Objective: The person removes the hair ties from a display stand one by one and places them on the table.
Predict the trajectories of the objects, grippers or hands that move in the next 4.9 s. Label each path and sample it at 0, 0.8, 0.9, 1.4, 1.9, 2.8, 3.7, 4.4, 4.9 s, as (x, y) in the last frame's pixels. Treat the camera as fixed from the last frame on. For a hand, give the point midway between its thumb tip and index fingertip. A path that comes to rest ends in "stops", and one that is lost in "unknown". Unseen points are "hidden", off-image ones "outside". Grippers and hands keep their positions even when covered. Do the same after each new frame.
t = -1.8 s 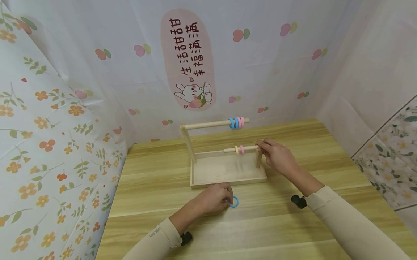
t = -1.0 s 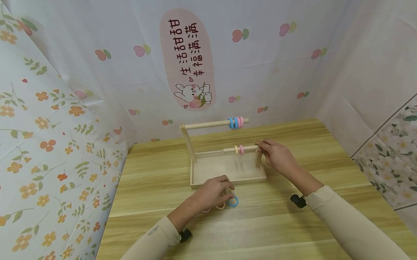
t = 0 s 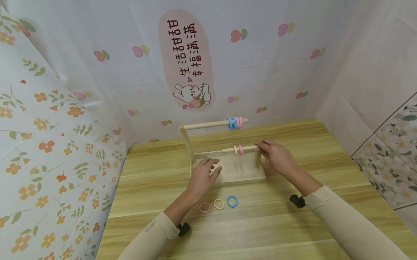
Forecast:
pale yellow hair tie: (236, 150) (236, 150) (236, 150) (236, 150) (236, 150) (236, 150) (232, 150) (228, 151) (224, 151)
left hand: (223, 166) (224, 156) (224, 155) (228, 154) (233, 153) (238, 150) (236, 151) (230, 152) (227, 152)

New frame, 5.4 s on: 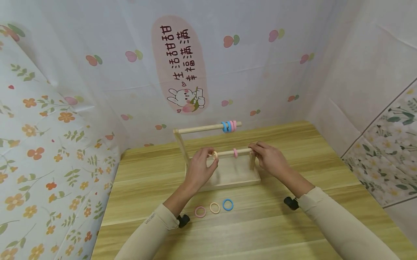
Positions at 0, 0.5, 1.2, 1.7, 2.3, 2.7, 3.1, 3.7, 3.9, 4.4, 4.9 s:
pale yellow hair tie: (216, 155) (213, 156) (214, 164) (219, 172) (227, 180) (231, 185) (234, 190) (238, 199) stops
left hand: (218, 156) (215, 161) (216, 170) (220, 179) (228, 185) (232, 189) (235, 194) (238, 203) stops

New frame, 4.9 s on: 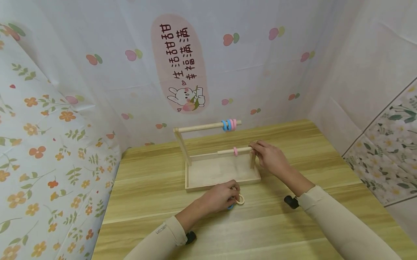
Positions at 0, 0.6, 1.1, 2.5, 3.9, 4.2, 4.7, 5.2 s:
left hand: (240, 202) (241, 202) (241, 201) (225, 172) (224, 155) (226, 155) (230, 154) (233, 154)

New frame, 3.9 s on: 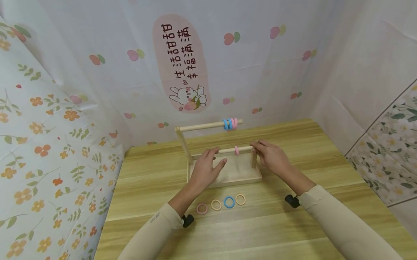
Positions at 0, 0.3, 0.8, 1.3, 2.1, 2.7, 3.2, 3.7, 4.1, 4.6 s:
pink hair tie: (237, 150) (237, 150) (237, 150) (237, 150) (237, 150) (237, 151) (237, 152) (233, 151) (228, 150) (223, 152)
left hand: (225, 154) (227, 154) (231, 153) (234, 153) (238, 151) (240, 152) (240, 152) (236, 151) (231, 151) (226, 153)

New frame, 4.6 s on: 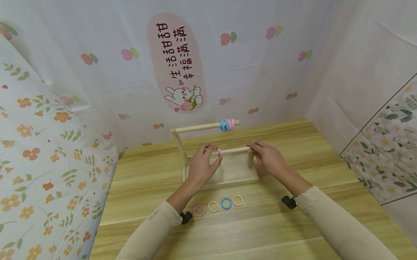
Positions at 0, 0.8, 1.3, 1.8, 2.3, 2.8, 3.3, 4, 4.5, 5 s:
pink hair tie: (220, 153) (213, 154) (211, 157) (210, 158) (208, 160) (209, 164) (211, 169) (222, 176) (227, 180) (232, 184)
left hand: (223, 154) (216, 156) (213, 159) (212, 160) (211, 163) (210, 169) (214, 174) (223, 180) (228, 185) (234, 189)

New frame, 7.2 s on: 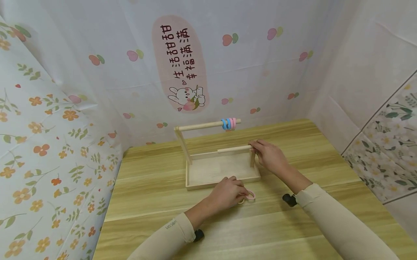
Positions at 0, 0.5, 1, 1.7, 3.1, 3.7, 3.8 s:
left hand: (249, 198) (250, 199) (250, 200) (236, 183) (188, 152) (178, 134) (178, 132)

